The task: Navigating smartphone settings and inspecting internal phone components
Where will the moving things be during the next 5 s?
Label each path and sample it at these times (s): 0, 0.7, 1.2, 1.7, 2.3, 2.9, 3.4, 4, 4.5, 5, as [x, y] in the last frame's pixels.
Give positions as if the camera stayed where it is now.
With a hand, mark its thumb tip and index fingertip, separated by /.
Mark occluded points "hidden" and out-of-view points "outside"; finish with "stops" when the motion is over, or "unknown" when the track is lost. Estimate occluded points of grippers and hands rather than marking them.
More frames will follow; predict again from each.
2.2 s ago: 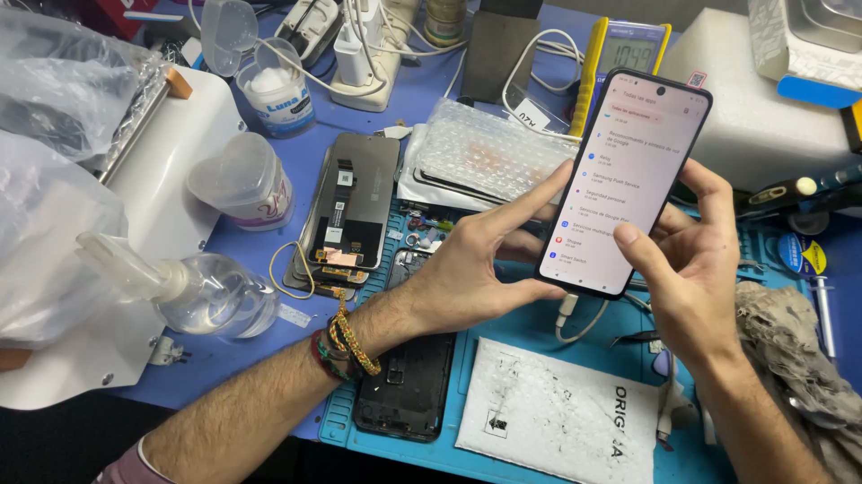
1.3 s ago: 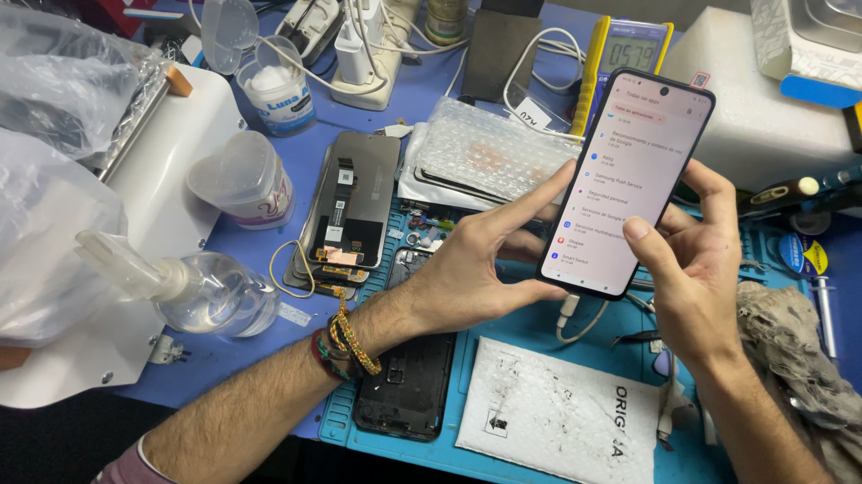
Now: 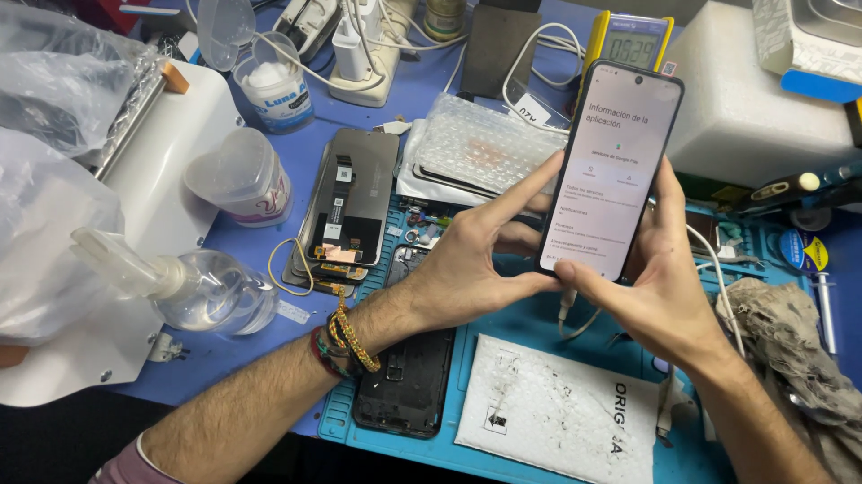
black smartphone with lit screen: [610, 172] [620, 175] [626, 181] [627, 181] [642, 201] [630, 186] [626, 183] stops
left hand: [565, 287]/[558, 155] [561, 291]/[564, 155] [565, 295]/[569, 161] [563, 297]/[569, 161] [569, 311]/[589, 185] [564, 299]/[573, 167] [561, 297]/[568, 163] stops
right hand: [565, 268]/[647, 145] [614, 233]/[664, 163] [640, 215]/[671, 174] [652, 214]/[671, 173] [650, 205]/[683, 196] [679, 205]/[666, 171] [688, 205]/[665, 160] [687, 205]/[666, 155] [687, 205]/[664, 155] [630, 223]/[668, 152]

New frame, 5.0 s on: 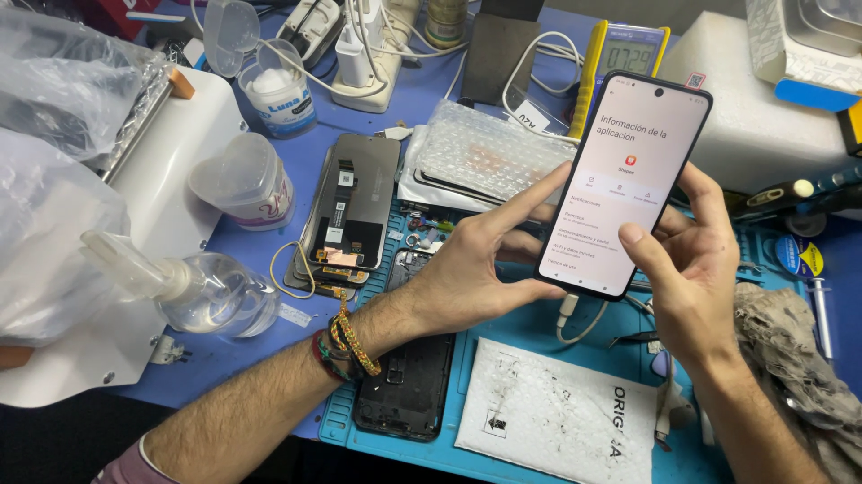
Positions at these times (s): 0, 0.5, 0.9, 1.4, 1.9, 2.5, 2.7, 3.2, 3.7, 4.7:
right hand: [628, 228]/[665, 158] [669, 214]/[657, 159] [638, 225]/[664, 157] [650, 219]/[662, 157] [631, 228]/[665, 155] [616, 236]/[662, 157] [616, 236]/[662, 159] [626, 233]/[664, 157] [635, 223]/[662, 161] [672, 207]/[656, 168]

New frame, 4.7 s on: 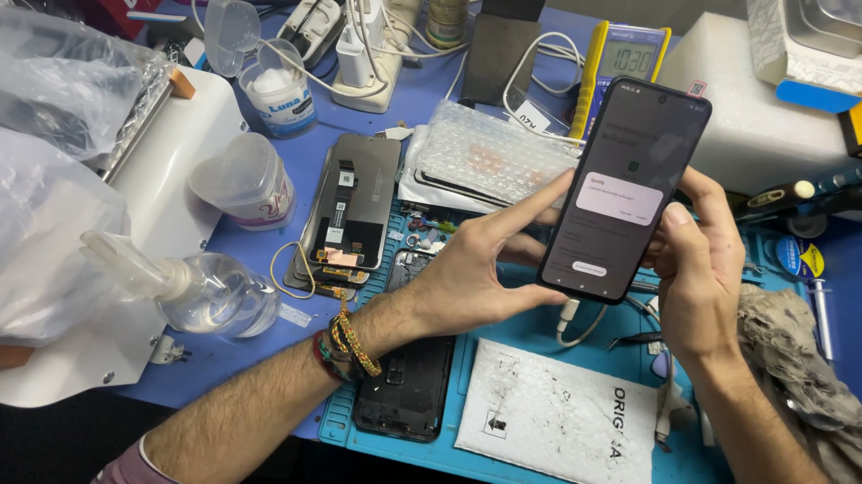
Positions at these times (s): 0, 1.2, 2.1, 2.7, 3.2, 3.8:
right hand: [673, 208]/[656, 169] [661, 214]/[656, 154] [634, 225]/[662, 166] [668, 211]/[673, 192] [621, 235]/[661, 167] [625, 230]/[662, 168]

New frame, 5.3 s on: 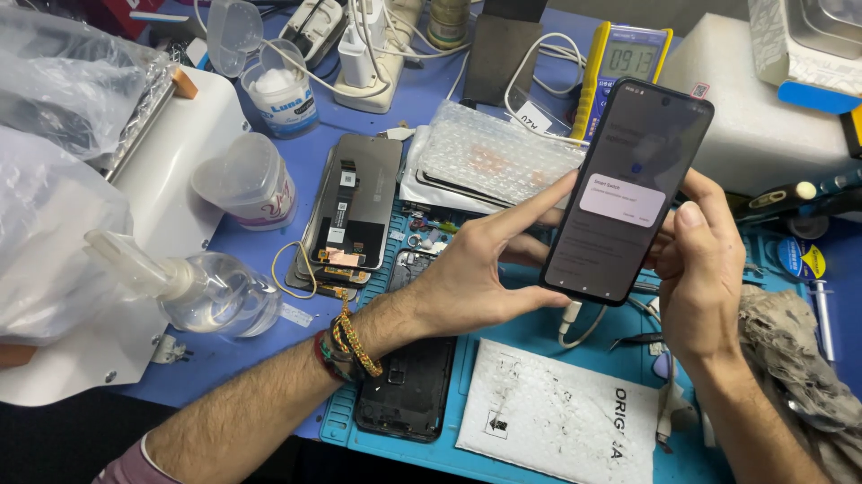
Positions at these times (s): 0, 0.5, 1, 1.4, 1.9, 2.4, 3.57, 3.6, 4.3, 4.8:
left hand: [564, 306]/[574, 176] [562, 307]/[570, 175] [568, 296]/[562, 159] [567, 295]/[563, 159] [567, 295]/[564, 160] [567, 302]/[572, 168] [567, 299]/[568, 165] [567, 299]/[569, 165] [569, 301]/[571, 166] [565, 306]/[574, 170]
right hand: [685, 208]/[660, 167] [681, 216]/[662, 167] [663, 223]/[657, 147] [649, 224]/[671, 158] [615, 238]/[673, 160] [647, 218]/[673, 175] [651, 225]/[672, 169] [653, 224]/[672, 169] [616, 237]/[669, 175] [656, 218]/[673, 180]

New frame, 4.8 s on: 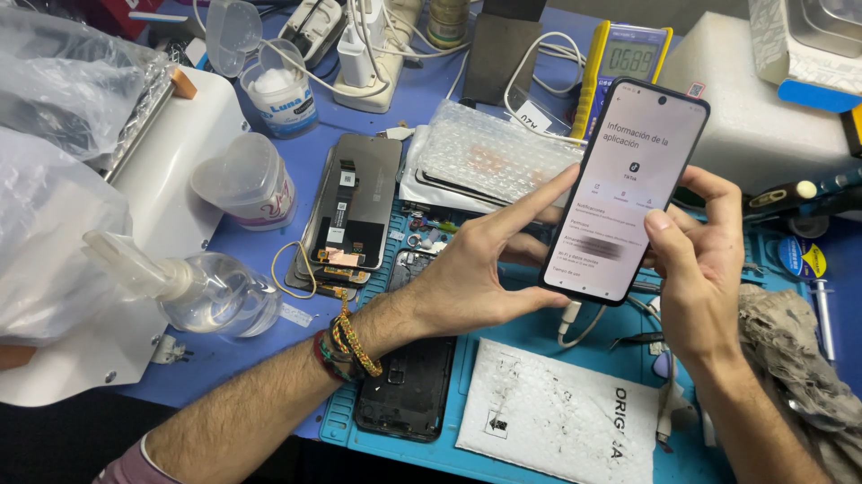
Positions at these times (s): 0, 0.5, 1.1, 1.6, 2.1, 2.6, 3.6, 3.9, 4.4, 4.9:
black smartphone with lit screen: [625, 191] [634, 202] [635, 202] [633, 202] [617, 183] [611, 177] [621, 176] [626, 184] stops
left hand: [564, 305]/[574, 169] [569, 315]/[582, 180] [568, 315]/[580, 180] [568, 313]/[580, 180] [568, 299]/[564, 164] [566, 290]/[559, 157] [558, 288]/[561, 160] [559, 294]/[568, 165] [563, 303]/[573, 170] [562, 295]/[567, 167]
right hand: [655, 217]/[673, 179] [673, 206]/[687, 195] [668, 206]/[690, 190] [669, 206]/[688, 193] [603, 243]/[660, 165] [600, 252]/[655, 155] [598, 245]/[666, 167] [634, 221]/[674, 178] [652, 215]/[680, 184] [636, 228]/[675, 177]

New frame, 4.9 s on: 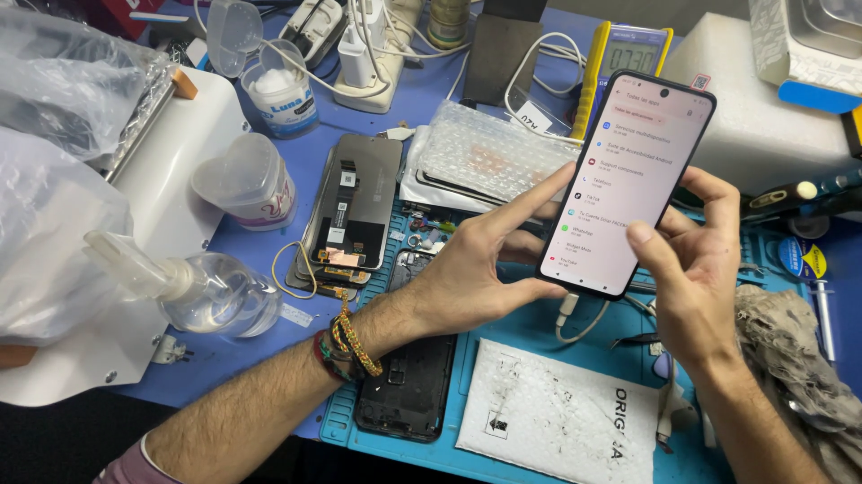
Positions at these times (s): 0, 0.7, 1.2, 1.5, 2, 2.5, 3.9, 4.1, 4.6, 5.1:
right hand: [637, 229]/[676, 177] [663, 218]/[673, 179] [661, 214]/[675, 180] [635, 223]/[675, 183] [639, 223]/[677, 184] [639, 223]/[675, 184] [648, 222]/[675, 180] [618, 237]/[668, 177] [614, 241]/[664, 173] [623, 233]/[666, 175]

